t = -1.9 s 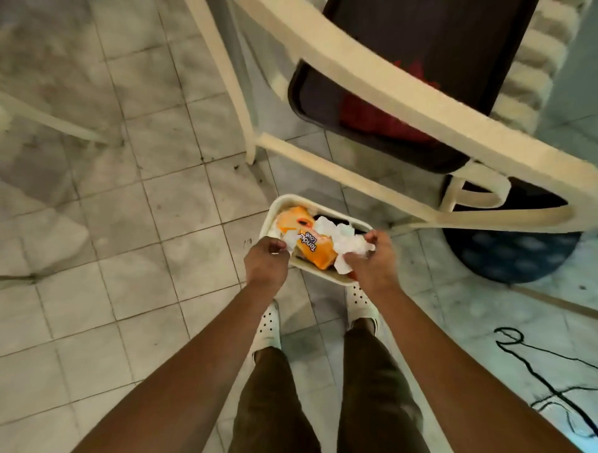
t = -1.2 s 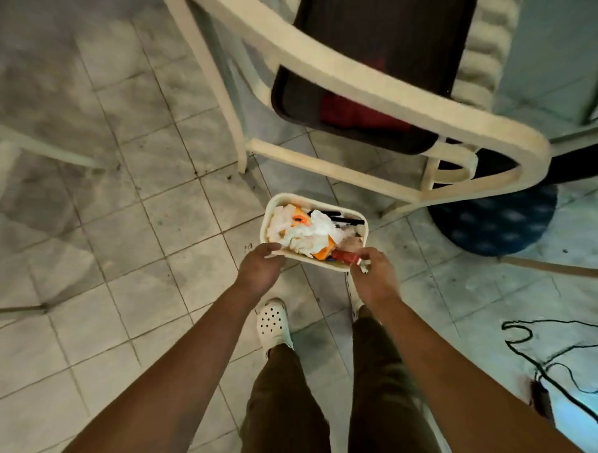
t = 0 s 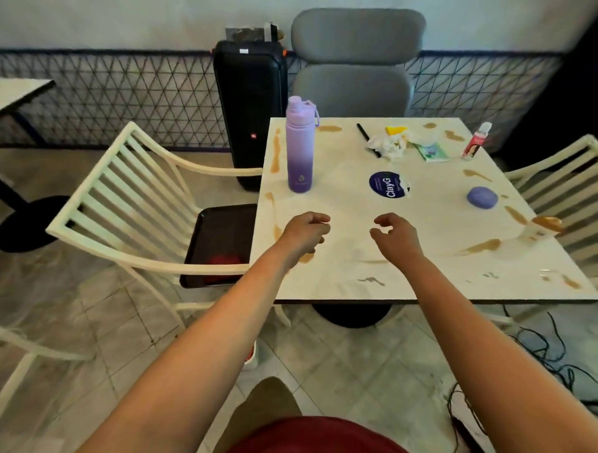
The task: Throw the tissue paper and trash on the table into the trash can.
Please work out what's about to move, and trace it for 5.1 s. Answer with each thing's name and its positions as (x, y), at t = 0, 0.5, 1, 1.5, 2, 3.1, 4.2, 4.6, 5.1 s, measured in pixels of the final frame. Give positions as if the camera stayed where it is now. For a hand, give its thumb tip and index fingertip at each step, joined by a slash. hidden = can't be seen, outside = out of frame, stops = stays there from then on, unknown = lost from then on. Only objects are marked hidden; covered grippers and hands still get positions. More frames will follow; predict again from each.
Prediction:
large crumpled white tissue: (386, 146) (386, 146) (386, 146) (392, 148) (391, 155) (303, 192) (175, 318) (195, 334) (210, 339)
twisted white tissue: (414, 138) (414, 138) (414, 138) (414, 138) (415, 143) (349, 191) (197, 311) (225, 332) (226, 341)
left hand: (328, 225)/(332, 218) (346, 196)/(350, 193) (371, 157)/(371, 154) (393, 139)/(388, 132) (388, 142)/(387, 139) (296, 194)/(299, 190) (162, 325)/(162, 320) (181, 343)/(184, 339) (214, 347)/(211, 337)
right hand: (376, 229)/(378, 220) (406, 208)/(408, 202) (424, 174)/(424, 171) (432, 146)/(431, 139) (426, 143)/(420, 141) (358, 200)/(354, 193) (205, 322)/(200, 302) (230, 339)/(229, 329) (232, 344)/(231, 338)

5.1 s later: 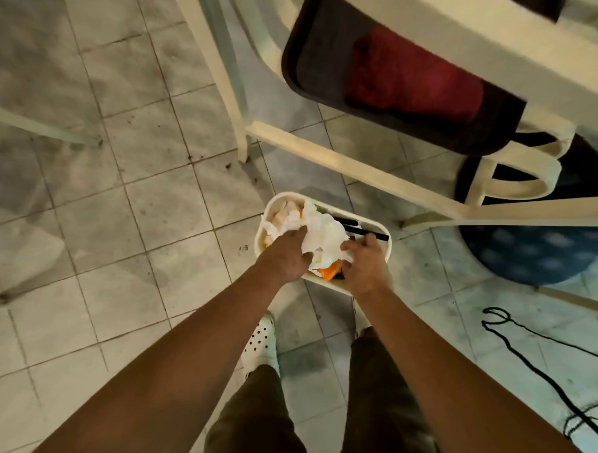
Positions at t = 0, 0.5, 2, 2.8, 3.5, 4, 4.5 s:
large crumpled white tissue: (304, 227) (304, 243) stops
left hand: (312, 250)/(305, 222) (290, 263)/(294, 242) unknown
right hand: (345, 258)/(342, 242) (366, 276)/(368, 250) unknown

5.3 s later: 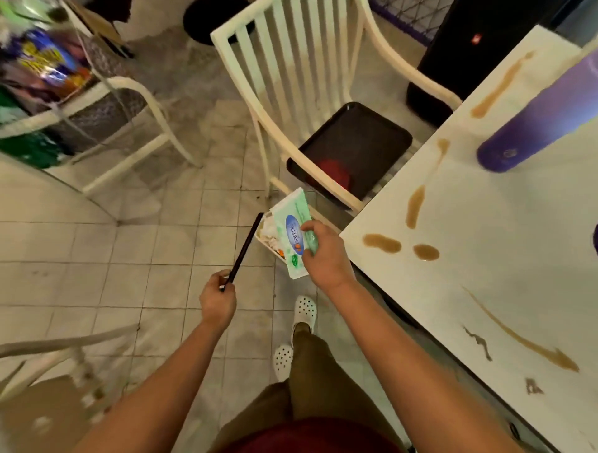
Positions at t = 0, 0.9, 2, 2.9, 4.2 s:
black straw: (242, 251) (249, 210) (277, 218) hidden hidden
left hand: (227, 289)/(230, 277) (238, 217)/(241, 216) (271, 225)/(275, 213) (289, 160)/(297, 155) outside
right hand: (305, 249)/(299, 226) (292, 245)/(288, 230) (286, 247)/(288, 240) (307, 166)/(310, 153) outside

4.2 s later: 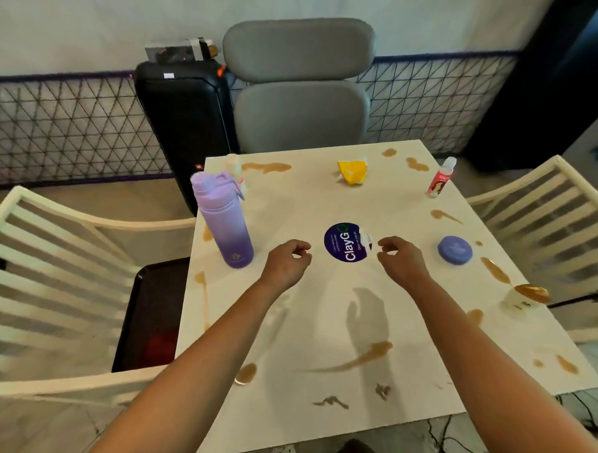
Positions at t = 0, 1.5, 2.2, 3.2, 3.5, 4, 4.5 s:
yellow wrapper: (352, 172) (377, 178) (335, 226) outside outside (170, 444) (185, 436)
small folded white tissue: (339, 175) (351, 178) (300, 251) outside outside outside (150, 446)
left hand: (307, 250)/(310, 243) (347, 179)/(349, 180) (290, 264)/(288, 266) outside outside outside (150, 447)/(148, 449)
right hand: (383, 253)/(380, 244) (383, 178)/(380, 180) (340, 230)/(338, 227) outside outside/(121, 449) (173, 446)/(175, 429) (190, 438)/(191, 426)

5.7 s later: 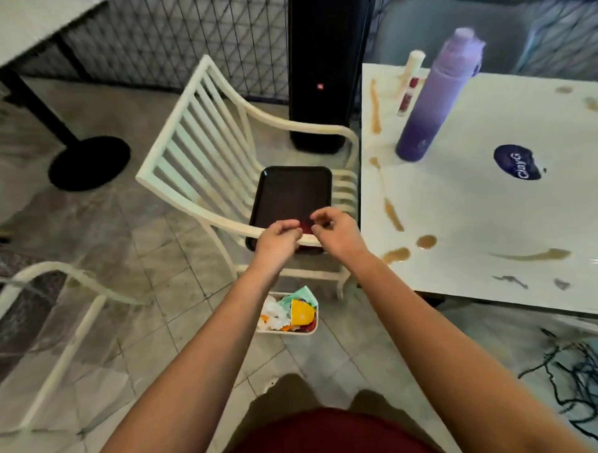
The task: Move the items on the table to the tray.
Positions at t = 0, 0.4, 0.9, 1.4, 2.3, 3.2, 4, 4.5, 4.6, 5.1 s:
purple water bottle: (439, 96) (439, 96) (439, 96) (442, 94) (428, 103) (296, 139) (277, 157) (275, 154) (277, 149) (275, 147)
left hand: (298, 230)/(300, 223) (454, 197)/(453, 191) (486, 156)/(484, 146) (502, 43)/(465, 8) (478, 69)/(462, 25) (311, 116)/(297, 95) (281, 144)/(273, 131) (276, 142)/(269, 127) (278, 130)/(274, 119) (375, 82)/(375, 69)
right hand: (314, 226)/(310, 218) (488, 187)/(477, 178) (527, 185)/(519, 178) (483, 100)/(501, 76) (441, 79)/(462, 46) (294, 128)/(301, 103) (276, 148)/(281, 128) (287, 142)/(291, 126) (294, 132)/(297, 120) (397, 87)/(404, 77)

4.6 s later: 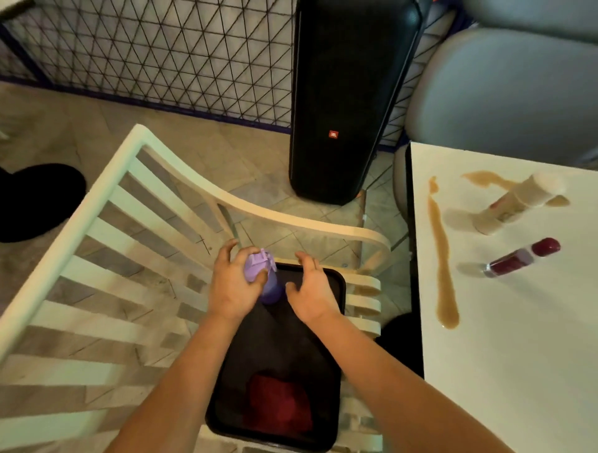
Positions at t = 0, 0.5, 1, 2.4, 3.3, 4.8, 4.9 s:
small white bottle: (517, 203) (517, 203) (535, 194) (233, 344) (238, 359) outside outside
dark red lip tint tube: (520, 258) (520, 258) (520, 247) (259, 328) (249, 341) outside outside
left hand: (262, 272)/(256, 249) (468, 248)/(469, 218) (551, 205)/(570, 166) (238, 347)/(225, 330) (247, 365)/(231, 338) outside outside
right hand: (290, 281)/(296, 249) (524, 277)/(537, 251) (525, 252)/(523, 241) (262, 331)/(252, 324) (252, 346)/(242, 334) outside outside

